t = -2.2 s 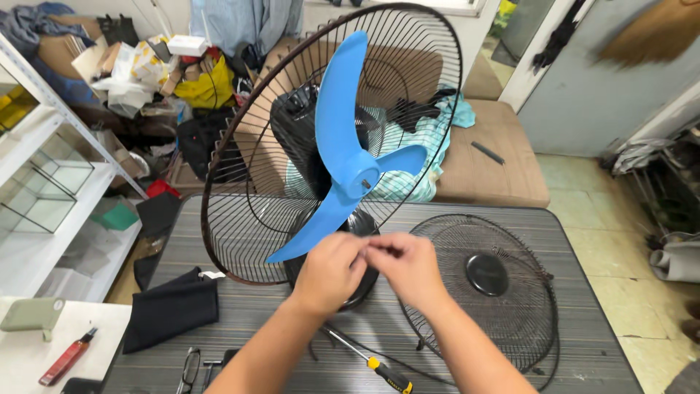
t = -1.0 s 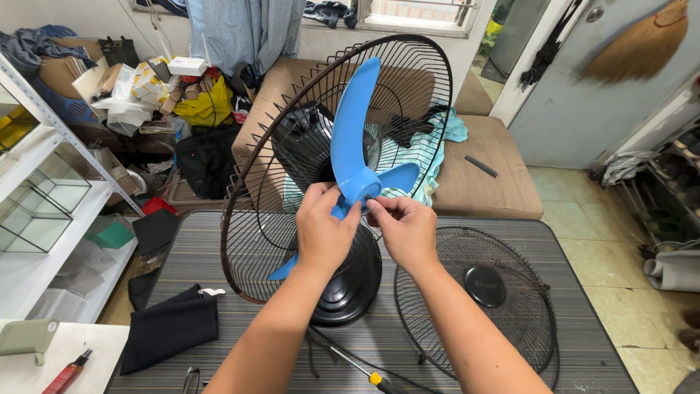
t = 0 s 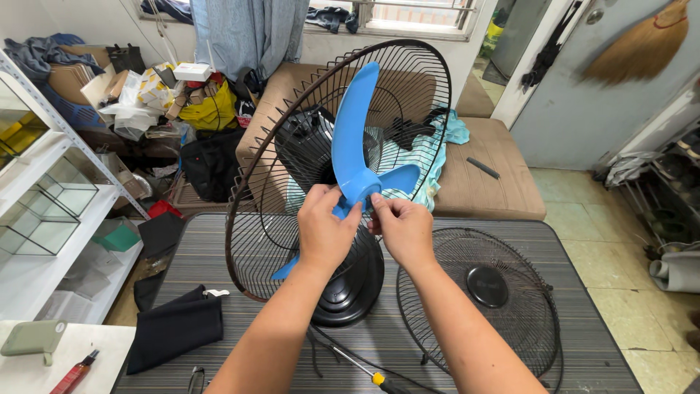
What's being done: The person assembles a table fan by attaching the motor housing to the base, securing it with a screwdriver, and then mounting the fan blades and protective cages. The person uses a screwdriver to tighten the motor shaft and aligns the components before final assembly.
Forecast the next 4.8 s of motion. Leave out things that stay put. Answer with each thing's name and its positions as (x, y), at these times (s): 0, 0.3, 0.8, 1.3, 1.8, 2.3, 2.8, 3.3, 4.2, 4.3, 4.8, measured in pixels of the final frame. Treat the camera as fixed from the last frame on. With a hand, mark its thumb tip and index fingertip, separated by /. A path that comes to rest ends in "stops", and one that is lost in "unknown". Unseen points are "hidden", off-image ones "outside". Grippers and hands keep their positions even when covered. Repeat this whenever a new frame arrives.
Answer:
right hand: (373, 197)/(372, 214) (369, 204)/(372, 200) stops

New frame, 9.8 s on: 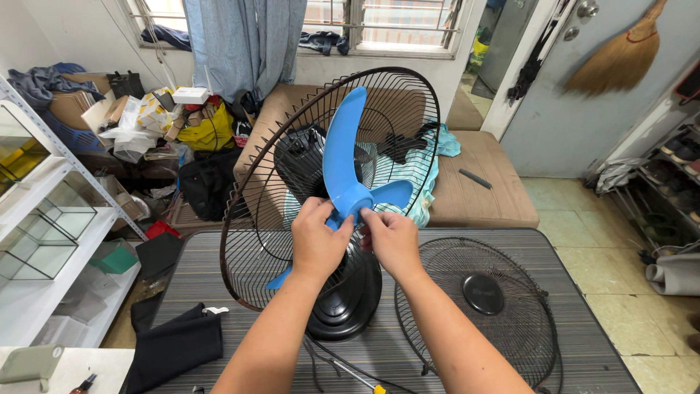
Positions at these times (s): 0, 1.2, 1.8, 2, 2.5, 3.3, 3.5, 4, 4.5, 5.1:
right hand: (364, 212)/(362, 225) (363, 212)/(362, 221) (360, 214)/(361, 216) (360, 217)/(364, 213) (360, 214)/(364, 210) (364, 211)/(367, 217) (361, 213)/(363, 218) (364, 211)/(364, 222) (365, 210)/(360, 223) (361, 215)/(365, 216)

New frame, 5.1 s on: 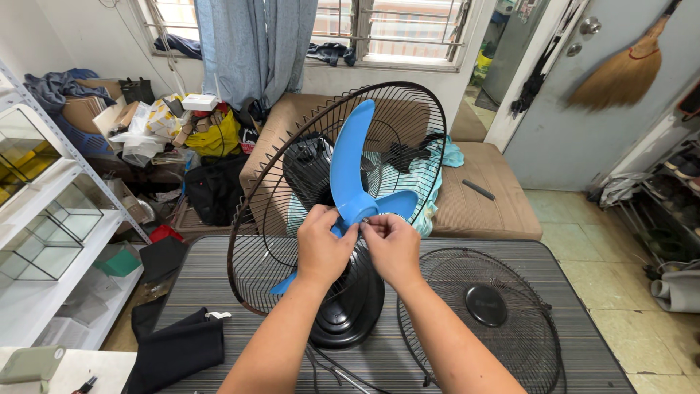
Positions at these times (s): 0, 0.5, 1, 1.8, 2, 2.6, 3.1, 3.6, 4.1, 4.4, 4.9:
dark metal pliers: (320, 370) (320, 370) (320, 370) (320, 370) (320, 370) (322, 370) (324, 370) (363, 288) (367, 234) (362, 232) (365, 227)
left hand: (355, 225)/(346, 211) (354, 225)/(345, 211) (353, 226)/(345, 213) (353, 227)/(346, 215) (352, 225)/(342, 212) (328, 379)/(318, 377) (323, 380)/(315, 381) (358, 315)/(351, 309) (358, 265)/(352, 259) (354, 253)/(350, 244) (351, 208)/(343, 198)
right hand: (365, 222)/(368, 223) (367, 217)/(364, 228) (368, 217)/(362, 228) (361, 226)/(370, 228) (362, 225)/(367, 232) (346, 382)/(345, 377) (338, 374)/(342, 367) (369, 302)/(379, 292) (366, 247)/(358, 243) (362, 237)/(346, 242) (338, 236)/(348, 239)

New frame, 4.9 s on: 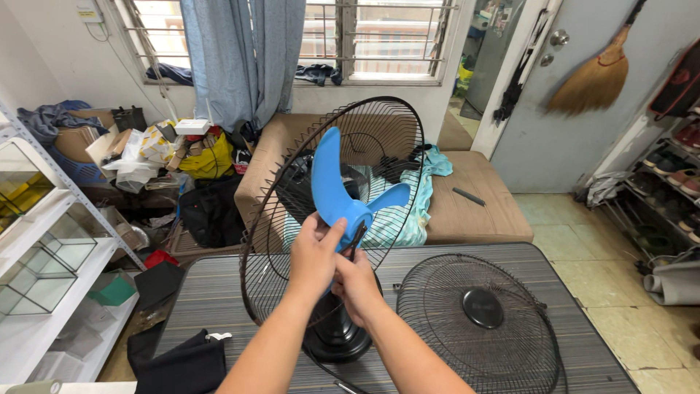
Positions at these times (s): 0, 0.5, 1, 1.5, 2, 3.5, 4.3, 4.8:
dark metal pliers: (355, 241) (356, 244) (359, 245) (363, 248) (357, 241) (356, 356) outside outside
left hand: (341, 223)/(334, 214) (338, 217)/(326, 213) (339, 217)/(329, 213) (338, 218)/(330, 216) (339, 219)/(331, 217) (359, 356)/(347, 337) outside (364, 382)/(351, 365)
right hand: (331, 251)/(340, 253) (317, 265)/(335, 249) (327, 279)/(341, 252) (340, 283)/(359, 257) (323, 253)/(338, 252) (352, 387)/(355, 363) outside (385, 391)/(385, 369)

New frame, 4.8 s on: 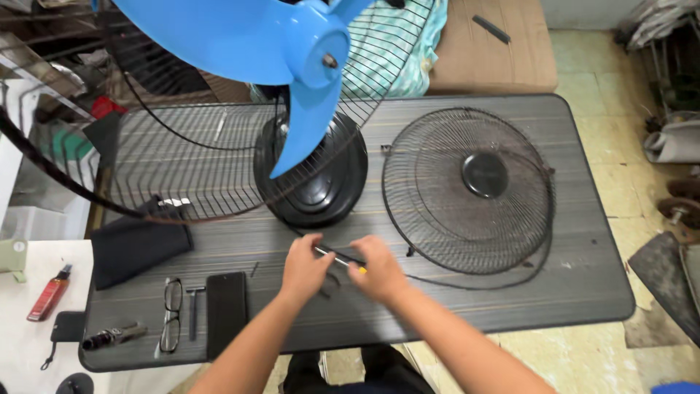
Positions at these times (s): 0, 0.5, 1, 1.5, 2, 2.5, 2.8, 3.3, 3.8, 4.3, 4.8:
black front fan grille with center cap: (480, 180) (480, 180) (480, 180) (484, 176) (488, 174) (545, 176) (611, 148) (457, 94) (369, 62) (385, 53) (359, 80)
left hand: (331, 255)/(319, 238) (403, 228)/(400, 196) (415, 229)/(402, 195) (424, 195)/(384, 186) (437, 179)/(380, 180) (477, 197)/(400, 171) (502, 219)/(378, 169) (264, 220)/(33, 204) (196, 187)/outside (262, 178)/(54, 207) (216, 197)/(16, 191)
right hand: (352, 266)/(354, 246) (483, 235)/(494, 212) (550, 254)/(564, 244) (555, 211)/(555, 216) (549, 178)/(540, 190) (628, 168)/(601, 187) outside/(663, 93) outside outside outside outside

